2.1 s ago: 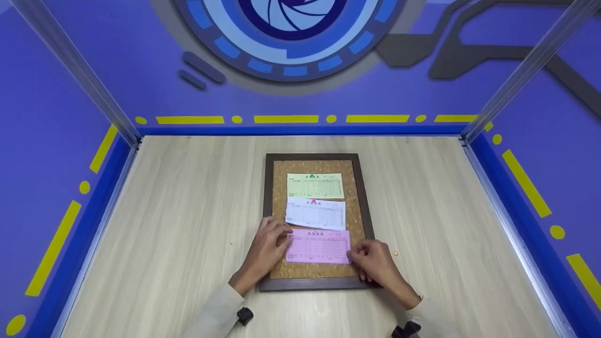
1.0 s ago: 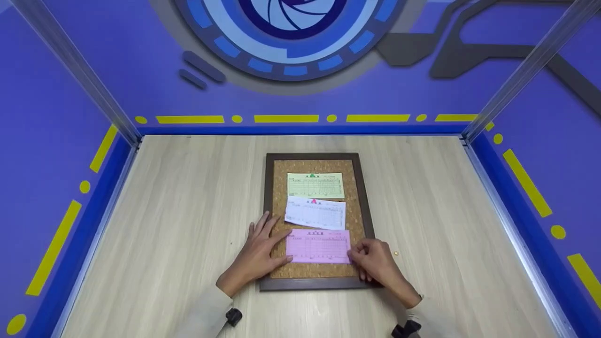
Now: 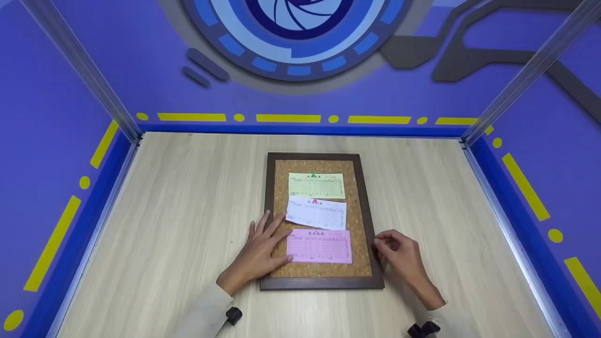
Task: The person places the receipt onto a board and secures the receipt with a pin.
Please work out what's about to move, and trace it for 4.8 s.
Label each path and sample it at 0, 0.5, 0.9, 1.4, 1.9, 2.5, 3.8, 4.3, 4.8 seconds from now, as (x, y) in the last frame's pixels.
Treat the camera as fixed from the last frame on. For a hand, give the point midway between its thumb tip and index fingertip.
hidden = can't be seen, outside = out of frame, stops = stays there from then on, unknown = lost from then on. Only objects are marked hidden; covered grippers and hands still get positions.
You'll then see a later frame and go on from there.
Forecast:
small gold pin: (395, 252) (395, 252) (395, 252) (394, 252) (395, 252) (395, 253) (388, 240) (378, 238) (373, 234)
right hand: (378, 244) (396, 247) (398, 254) (397, 257) (397, 258) (398, 259) (391, 244) (382, 241) (375, 239)

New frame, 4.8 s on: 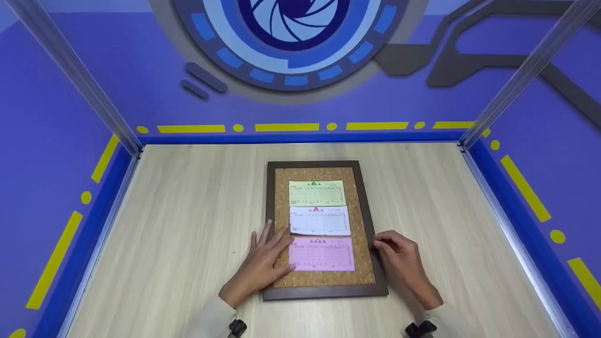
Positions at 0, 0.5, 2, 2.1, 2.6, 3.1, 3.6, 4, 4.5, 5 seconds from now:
small gold pin: (375, 240) (373, 237) (365, 241) (361, 241) (345, 242) (331, 240) (327, 241) (323, 239) stops
right hand: (378, 245) (376, 239) (368, 246) (365, 246) (349, 247) (335, 245) (331, 245) (327, 243) (323, 243) (322, 242)

